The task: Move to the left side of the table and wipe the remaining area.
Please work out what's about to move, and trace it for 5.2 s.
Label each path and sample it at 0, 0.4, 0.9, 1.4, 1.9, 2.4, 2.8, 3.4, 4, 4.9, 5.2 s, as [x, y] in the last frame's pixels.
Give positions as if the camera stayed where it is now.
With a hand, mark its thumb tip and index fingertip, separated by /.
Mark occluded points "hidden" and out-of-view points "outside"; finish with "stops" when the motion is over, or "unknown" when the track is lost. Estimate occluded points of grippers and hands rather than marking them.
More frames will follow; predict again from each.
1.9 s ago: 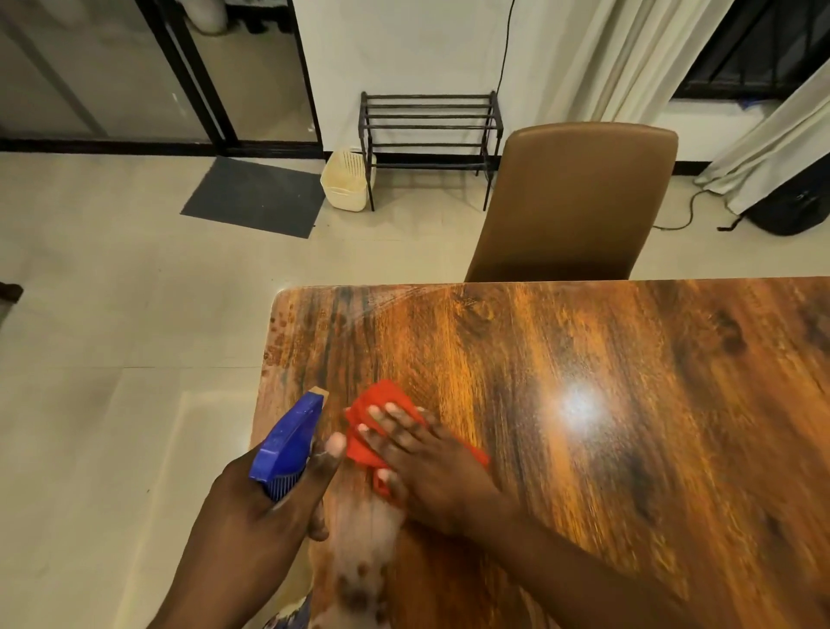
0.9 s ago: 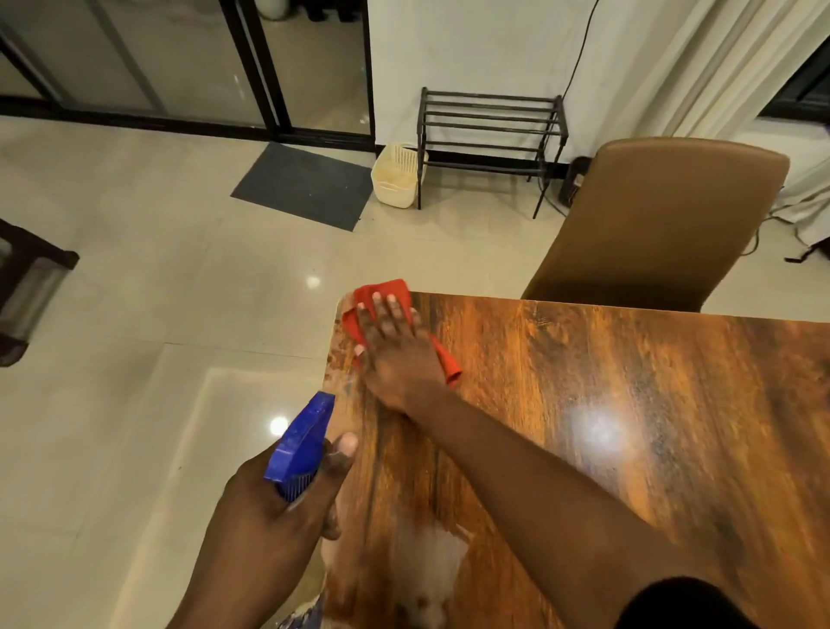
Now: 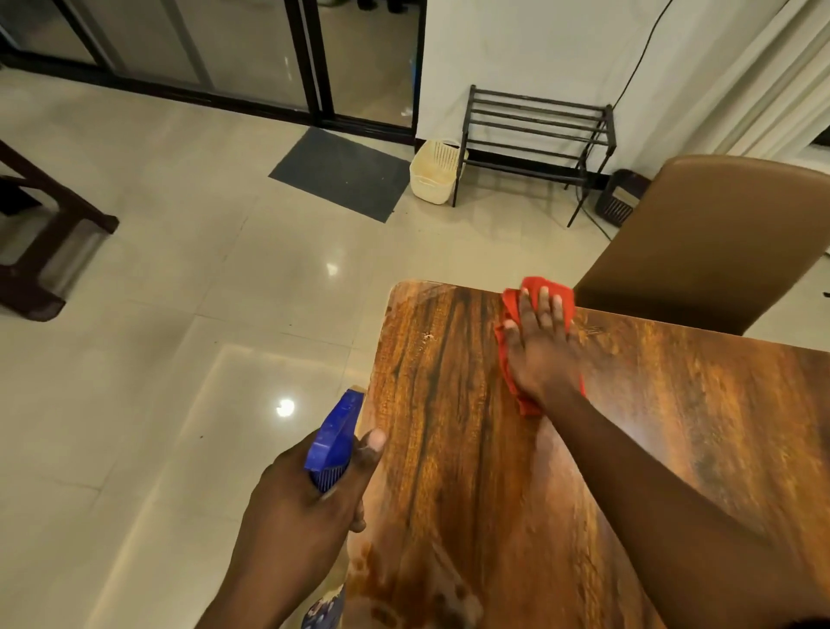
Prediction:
spray bottle with blue nozzle: [332, 450] [313, 467] [303, 600] outside outside outside outside outside outside outside outside
red cloth: [538, 331] [382, 338] [482, 489] [447, 409] outside [586, 610] outside outside outside outside outside
left hand: [368, 430]/[367, 462] [345, 450]/[343, 472] [338, 604]/[339, 566] outside outside outside outside outside outside outside outside
right hand: [512, 320]/[531, 289] [361, 368]/[355, 325] [478, 525]/[466, 468] [420, 423]/[423, 377] outside [547, 612]/[560, 545] outside outside outside outside outside

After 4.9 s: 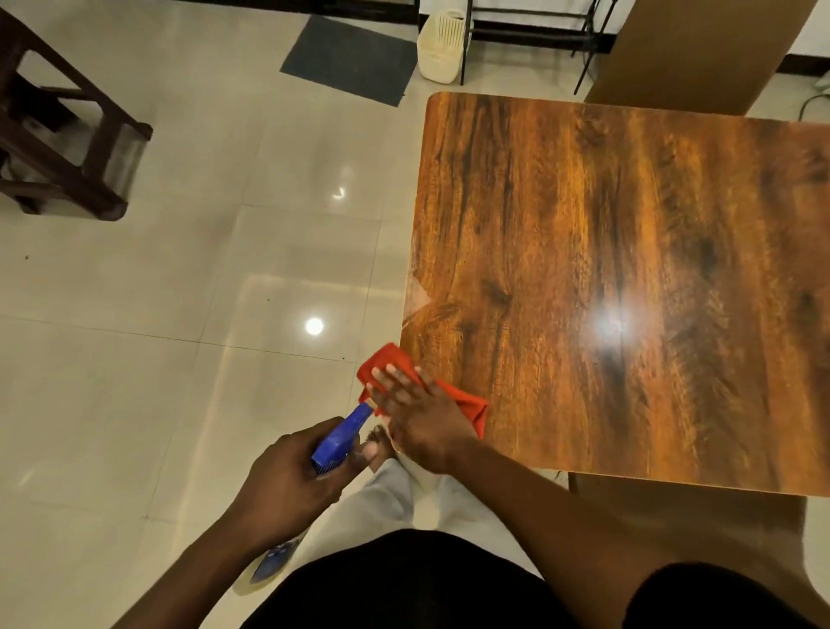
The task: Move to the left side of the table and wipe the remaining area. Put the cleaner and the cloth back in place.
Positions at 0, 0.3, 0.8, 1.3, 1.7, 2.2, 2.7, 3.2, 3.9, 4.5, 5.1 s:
spray bottle with blue nozzle: [337, 444] [342, 423] [338, 383] [335, 359] [351, 370] [382, 376] [386, 386] [376, 467] [49, 479] outside outside
red cloth: [406, 384] [464, 409] [492, 254] [410, 300] [419, 426] [443, 472] [530, 519] [581, 528] [354, 481] [240, 272] [322, 41]
left hand: [371, 438]/[360, 442] [374, 425]/[362, 433] [367, 377]/[359, 394] [366, 352]/[359, 360] [384, 373]/[375, 380] [416, 382]/[409, 382] [424, 390]/[413, 387] [433, 473]/[415, 458] [95, 463]/[139, 455] outside/[21, 201] outside
right hand: [386, 420]/[372, 380] [468, 445]/[455, 405] [469, 252]/[480, 222] [389, 329]/[379, 292] [399, 467]/[373, 425] [437, 513]/[406, 487] [524, 512]/[520, 459] [594, 514]/[566, 473] [346, 469]/[359, 420] [266, 246]/[252, 218] [327, 30]/[325, 28]

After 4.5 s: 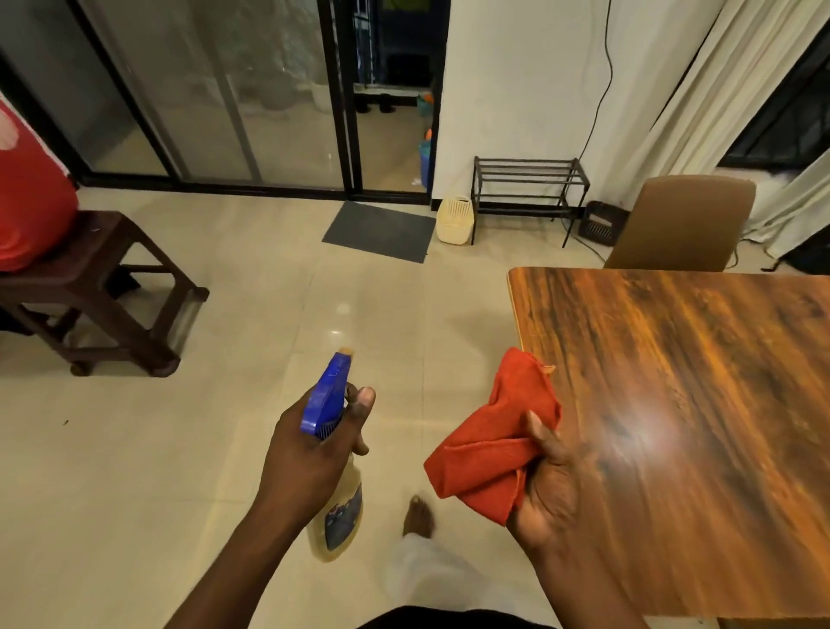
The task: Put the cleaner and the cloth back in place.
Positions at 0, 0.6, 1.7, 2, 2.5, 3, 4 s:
spray bottle with blue nozzle: [326, 405] [364, 187] [449, 49] [457, 54] [460, 96] [457, 165] [459, 205]
red cloth: [498, 442] [474, 252] [516, 108] [514, 96] [506, 113] [498, 165] [500, 171]
left hand: [363, 391]/[357, 402] [393, 174]/[381, 193] [466, 45]/[459, 54] [472, 45]/[464, 60] [471, 90]/[465, 97] [463, 160]/[458, 165] [466, 203]/[456, 202]
right hand: [524, 419]/[501, 396] [482, 247]/[469, 243] [521, 100]/[518, 110] [519, 89]/[515, 96] [509, 108]/[510, 113] [500, 161]/[500, 163] [498, 167]/[507, 167]

